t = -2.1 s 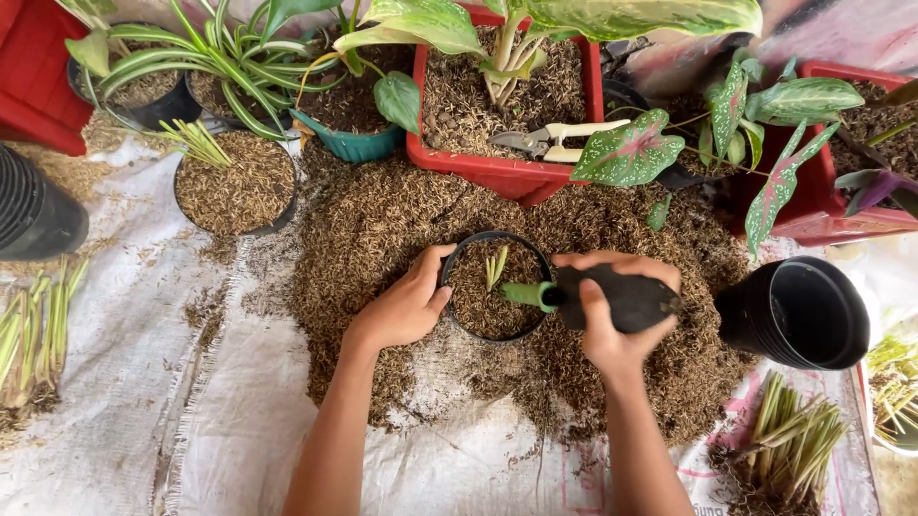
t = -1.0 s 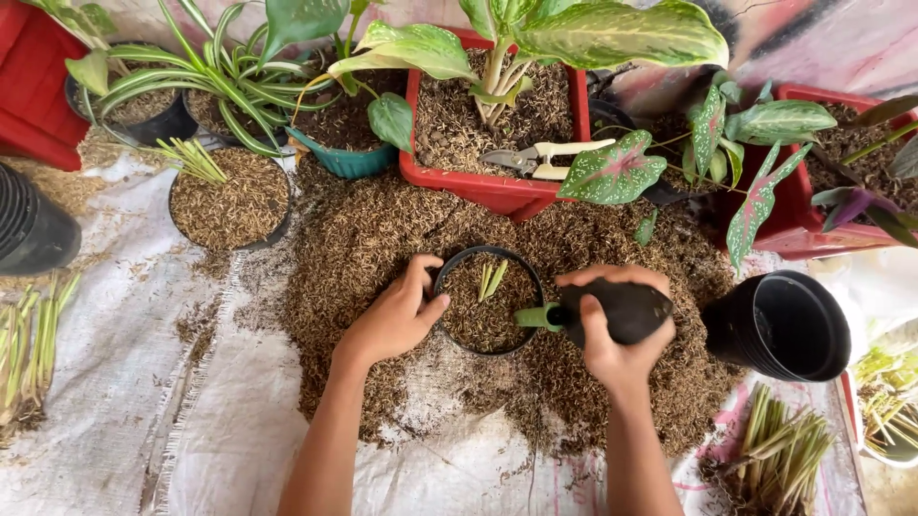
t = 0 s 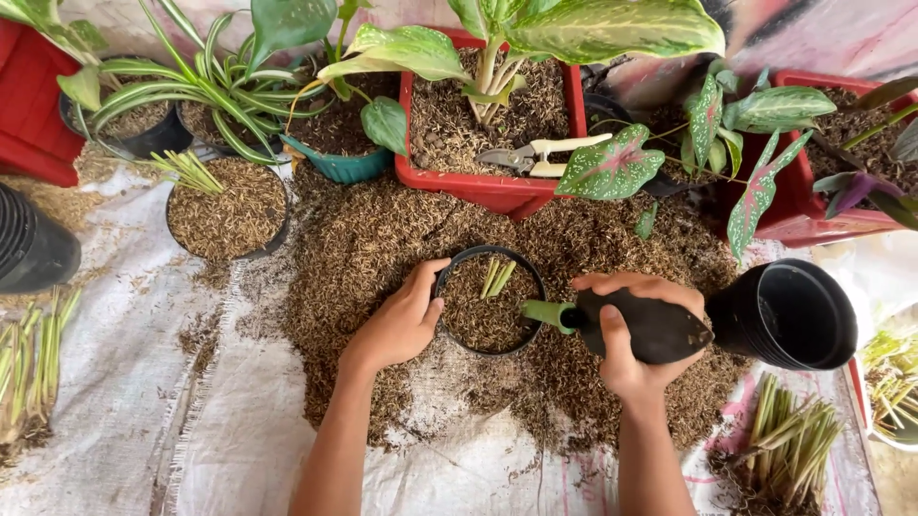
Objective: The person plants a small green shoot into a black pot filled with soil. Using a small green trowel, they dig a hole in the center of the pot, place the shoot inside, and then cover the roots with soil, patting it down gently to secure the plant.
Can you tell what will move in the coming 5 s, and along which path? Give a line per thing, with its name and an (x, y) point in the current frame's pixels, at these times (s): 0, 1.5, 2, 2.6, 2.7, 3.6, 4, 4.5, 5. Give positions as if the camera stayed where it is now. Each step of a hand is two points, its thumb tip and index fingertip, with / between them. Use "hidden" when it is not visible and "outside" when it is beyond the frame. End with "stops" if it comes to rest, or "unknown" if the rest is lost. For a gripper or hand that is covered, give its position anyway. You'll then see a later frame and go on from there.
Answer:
small trowel with green handle and black blade: (620, 322) (604, 311) (619, 314) (593, 311) (572, 305) (613, 308) (605, 303) (618, 311) (593, 297)
left hand: (433, 303)/(448, 266) (438, 314)/(440, 277) (440, 287)/(451, 246) (490, 298)/(496, 271) (482, 291)/(486, 262) (432, 289)/(442, 250) (432, 293)/(452, 258) (438, 300)/(452, 265) (444, 312)/(450, 276)
right hand: (604, 294)/(626, 290) (588, 283)/(604, 270) (607, 284)/(639, 262) (590, 280)/(658, 285) (548, 285)/(616, 266) (600, 280)/(701, 261) (595, 274)/(687, 269) (603, 281)/(706, 274) (573, 269)/(664, 261)

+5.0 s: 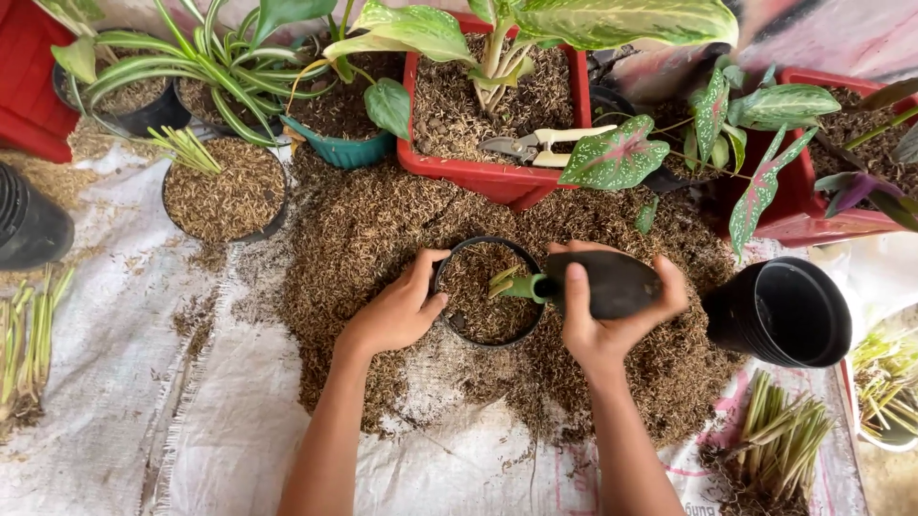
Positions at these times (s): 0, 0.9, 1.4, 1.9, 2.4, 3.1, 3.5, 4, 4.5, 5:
small trowel with green handle and black blade: (588, 285) (612, 285) (607, 279) (580, 261) (632, 260) (551, 299) (566, 324) (567, 336) (563, 327) (552, 279)
left hand: (439, 301)/(445, 265) (433, 294)/(451, 251) (429, 287)/(457, 245) (430, 290)/(460, 243) (481, 262)/(483, 230) (488, 269)/(491, 238) stops
right hand: (568, 257)/(658, 248) (600, 257)/(709, 241) (587, 251)/(705, 236) (550, 251)/(580, 225) (606, 255)/(555, 262) (550, 328)/(569, 273) (581, 357)/(576, 308) (594, 369)/(575, 327) (590, 357)/(581, 338) (576, 316)/(569, 292)

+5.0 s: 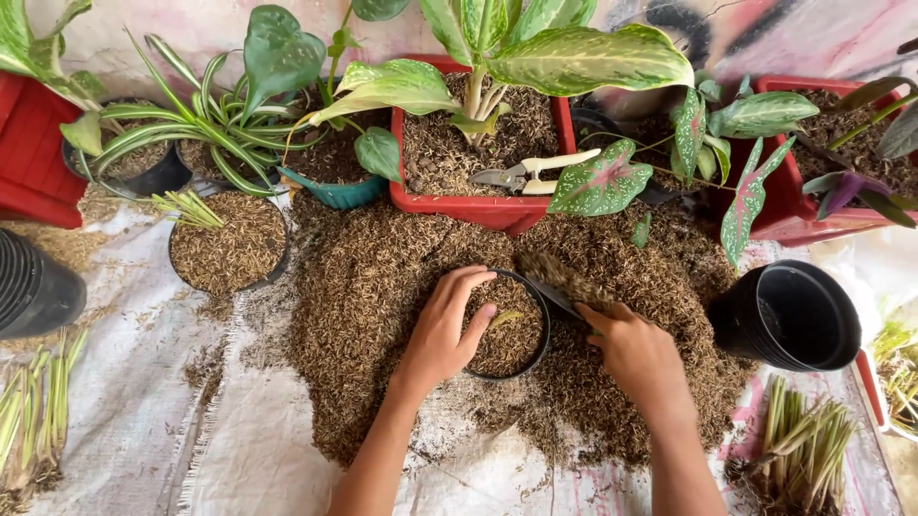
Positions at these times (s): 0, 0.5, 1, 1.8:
small trowel with green handle and black blade: (562, 298) (576, 335) (585, 341) (560, 308)
left hand: (496, 299)/(497, 271) (489, 292)/(491, 265) (479, 290)/(483, 262) (452, 287)/(451, 257)
right hand: (591, 333)/(582, 309) (599, 361)/(584, 346) (617, 365)/(604, 355) (576, 315)/(562, 291)

